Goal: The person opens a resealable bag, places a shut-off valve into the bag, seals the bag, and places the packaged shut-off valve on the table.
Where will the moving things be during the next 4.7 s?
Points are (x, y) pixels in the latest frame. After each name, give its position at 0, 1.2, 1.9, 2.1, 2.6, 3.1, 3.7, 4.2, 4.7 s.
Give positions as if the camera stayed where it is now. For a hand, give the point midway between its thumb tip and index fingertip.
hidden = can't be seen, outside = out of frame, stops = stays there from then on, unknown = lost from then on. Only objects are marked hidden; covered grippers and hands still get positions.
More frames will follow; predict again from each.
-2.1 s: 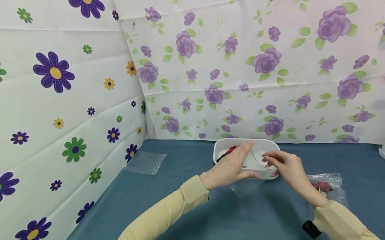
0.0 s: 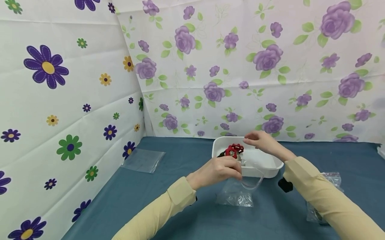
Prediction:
clear resealable plastic bag: (239, 189) (238, 187) (236, 188) (237, 188) (236, 190) (234, 191) (236, 189) (243, 188) (252, 187)
silver shut-off valve with red handwheel: (238, 154) (238, 154) (240, 155) (241, 153) (237, 155) (237, 156) (247, 150) (252, 144) (261, 139)
left hand: (237, 178) (232, 178) (232, 178) (233, 178) (233, 180) (231, 180) (233, 178) (240, 177) (247, 174)
right hand: (240, 139) (232, 147) (242, 152) (241, 151) (234, 149) (233, 152) (247, 145) (252, 137) (262, 131)

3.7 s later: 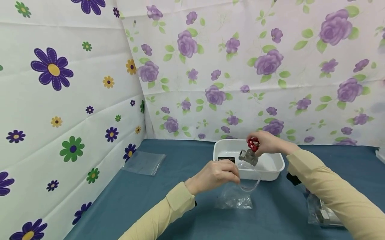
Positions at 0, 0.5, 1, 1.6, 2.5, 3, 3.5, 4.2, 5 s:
clear resealable plastic bag: (238, 191) (246, 190) (254, 189) (255, 188) (248, 192) (245, 193) (243, 192) (243, 194) (250, 197)
silver shut-off valve with red handwheel: (250, 152) (255, 145) (264, 140) (272, 152) (277, 165) (273, 172) (273, 174) (271, 178) (270, 180)
left hand: (235, 180) (242, 179) (249, 176) (249, 176) (249, 175) (252, 177) (254, 175) (254, 177) (258, 179)
right hand: (248, 147) (253, 140) (263, 134) (274, 144) (273, 159) (266, 165) (271, 162) (270, 165) (260, 171)

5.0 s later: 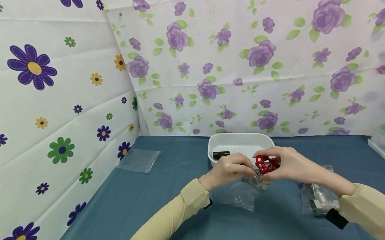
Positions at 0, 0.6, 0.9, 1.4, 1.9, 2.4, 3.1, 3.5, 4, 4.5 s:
clear resealable plastic bag: (243, 191) (251, 196) (252, 198) (253, 198) (254, 195) (254, 195) (257, 189) (258, 186) stops
silver shut-off valve with red handwheel: (262, 174) (261, 184) (259, 190) (259, 192) (259, 193) (258, 193) (259, 193) (259, 192) (259, 191) (259, 189)
left hand: (251, 174) (249, 178) (250, 181) (248, 183) (248, 184) (246, 183) (240, 173) (240, 171) stops
right hand: (253, 166) (256, 177) (256, 184) (253, 184) (266, 178) (268, 187) (271, 172) (273, 171) stops

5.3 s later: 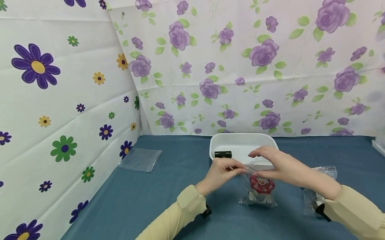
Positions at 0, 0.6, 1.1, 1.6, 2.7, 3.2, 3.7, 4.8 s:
right hand: (248, 164) (245, 169) (244, 170) (245, 170) (247, 169) (252, 170) (251, 170) (257, 171)

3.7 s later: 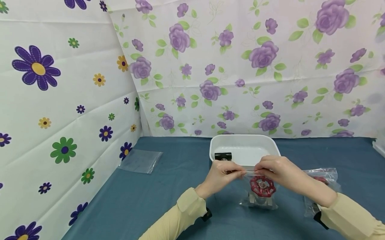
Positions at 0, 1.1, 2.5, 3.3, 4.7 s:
right hand: (252, 172) (257, 172) (259, 172) (262, 173) (265, 172)

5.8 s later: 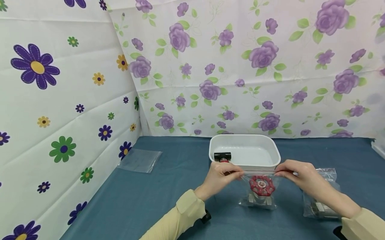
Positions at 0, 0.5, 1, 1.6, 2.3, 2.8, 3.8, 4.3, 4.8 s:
clear resealable plastic bag: (259, 188) (259, 188) (259, 188) (258, 187) (258, 188) (257, 187) (250, 190) stops
silver shut-off valve with red handwheel: (260, 191) (261, 191) (261, 190) (261, 190) (260, 189) (259, 189) (251, 193) stops
right hand: (273, 172) (271, 172) (271, 171) (270, 169) (264, 173) (263, 171) (254, 176) (257, 175) (254, 170)

